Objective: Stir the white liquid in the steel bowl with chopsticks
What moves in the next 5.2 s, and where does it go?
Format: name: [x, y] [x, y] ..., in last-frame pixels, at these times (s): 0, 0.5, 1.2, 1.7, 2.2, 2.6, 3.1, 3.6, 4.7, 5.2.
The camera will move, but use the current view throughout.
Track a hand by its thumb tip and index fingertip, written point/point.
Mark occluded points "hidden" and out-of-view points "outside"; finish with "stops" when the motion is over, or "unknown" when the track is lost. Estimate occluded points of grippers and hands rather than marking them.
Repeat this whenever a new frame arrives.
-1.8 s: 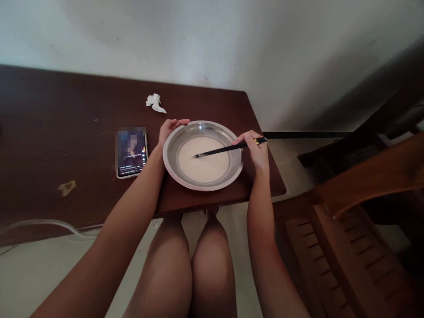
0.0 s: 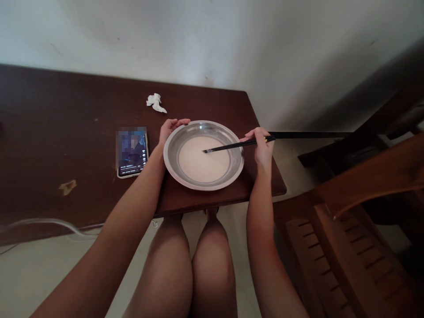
right hand: [257, 128]/[247, 137] [257, 128]/[246, 139] [257, 128]/[246, 139] [256, 129]/[247, 139] [250, 132]/[242, 141] [249, 131]/[241, 141] [248, 132]/[240, 141] [255, 129]/[245, 138] [247, 132]/[239, 142] [254, 129]/[244, 139]

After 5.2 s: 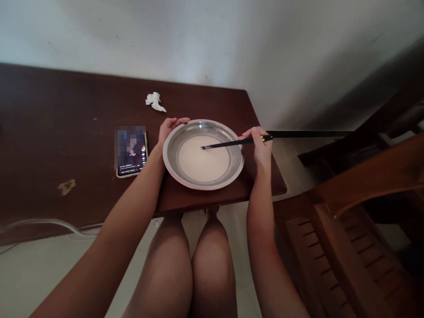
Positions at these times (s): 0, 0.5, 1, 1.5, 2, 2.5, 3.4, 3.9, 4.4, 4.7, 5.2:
right hand: [255, 128]/[244, 138] [258, 127]/[247, 139] [250, 130]/[241, 142] [246, 132]/[238, 142] [250, 130]/[242, 139] [259, 126]/[248, 136] [255, 127]/[246, 138] [248, 131]/[240, 141] stops

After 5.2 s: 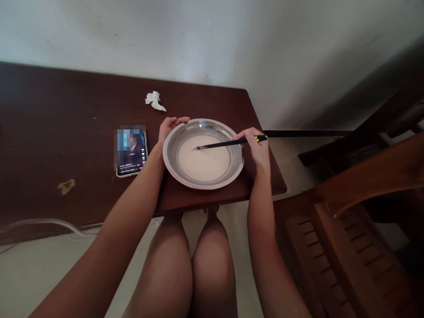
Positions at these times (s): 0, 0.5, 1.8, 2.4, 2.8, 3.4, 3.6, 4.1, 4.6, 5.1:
pair of black chopsticks: [232, 143] [237, 141] [240, 143] [230, 146] [230, 146] [240, 142] [231, 147] [235, 142] [241, 143] [239, 147]
right hand: [247, 130]/[239, 139] [254, 127]/[245, 135] [258, 127]/[246, 136] [247, 131]/[239, 140] [247, 131]/[238, 141] [257, 126]/[247, 135] [247, 131]/[238, 141] [252, 128]/[242, 137] [258, 126]/[247, 135] [255, 128]/[245, 138]

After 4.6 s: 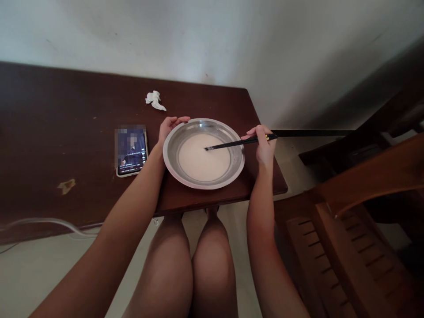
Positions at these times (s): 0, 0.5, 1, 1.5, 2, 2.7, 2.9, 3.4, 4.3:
pair of black chopsticks: [241, 142] [239, 147] [237, 147] [232, 147] [231, 144] [240, 145] [233, 143] [237, 141] [240, 142]
right hand: [259, 126]/[248, 134] [256, 127]/[246, 137] [254, 128]/[244, 138] [249, 130]/[241, 140] [247, 131]/[239, 140] [257, 127]/[247, 136] [248, 130]/[239, 140] [254, 127]/[244, 135] [257, 126]/[246, 134]

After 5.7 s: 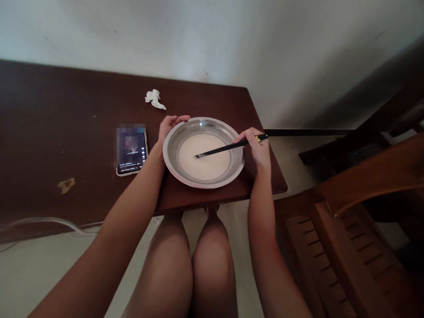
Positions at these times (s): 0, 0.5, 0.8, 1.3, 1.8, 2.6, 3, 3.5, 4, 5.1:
pair of black chopsticks: [232, 147] [234, 141] [232, 147] [232, 142] [237, 140] [234, 141] [235, 140] [241, 141] [239, 147] [239, 143]
right hand: [248, 130]/[239, 140] [251, 128]/[242, 137] [248, 130]/[240, 139] [247, 130]/[238, 138] [252, 127]/[243, 136] [249, 128]/[241, 137] [249, 128]/[241, 138] [258, 125]/[247, 135] stops

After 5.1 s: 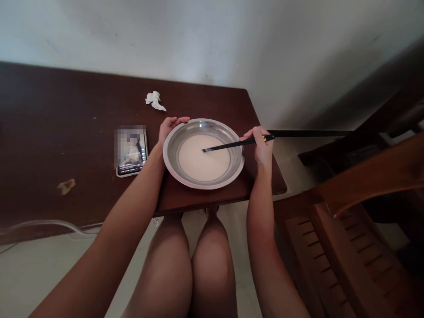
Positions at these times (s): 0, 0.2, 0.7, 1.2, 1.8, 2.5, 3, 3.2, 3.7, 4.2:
right hand: [255, 127]/[245, 137] [246, 132]/[239, 140] [249, 130]/[241, 138] [256, 127]/[246, 136] [249, 130]/[241, 141] [258, 126]/[247, 137] [251, 129]/[241, 141] [253, 128]/[243, 138] [258, 126]/[247, 137] [252, 129]/[244, 140]

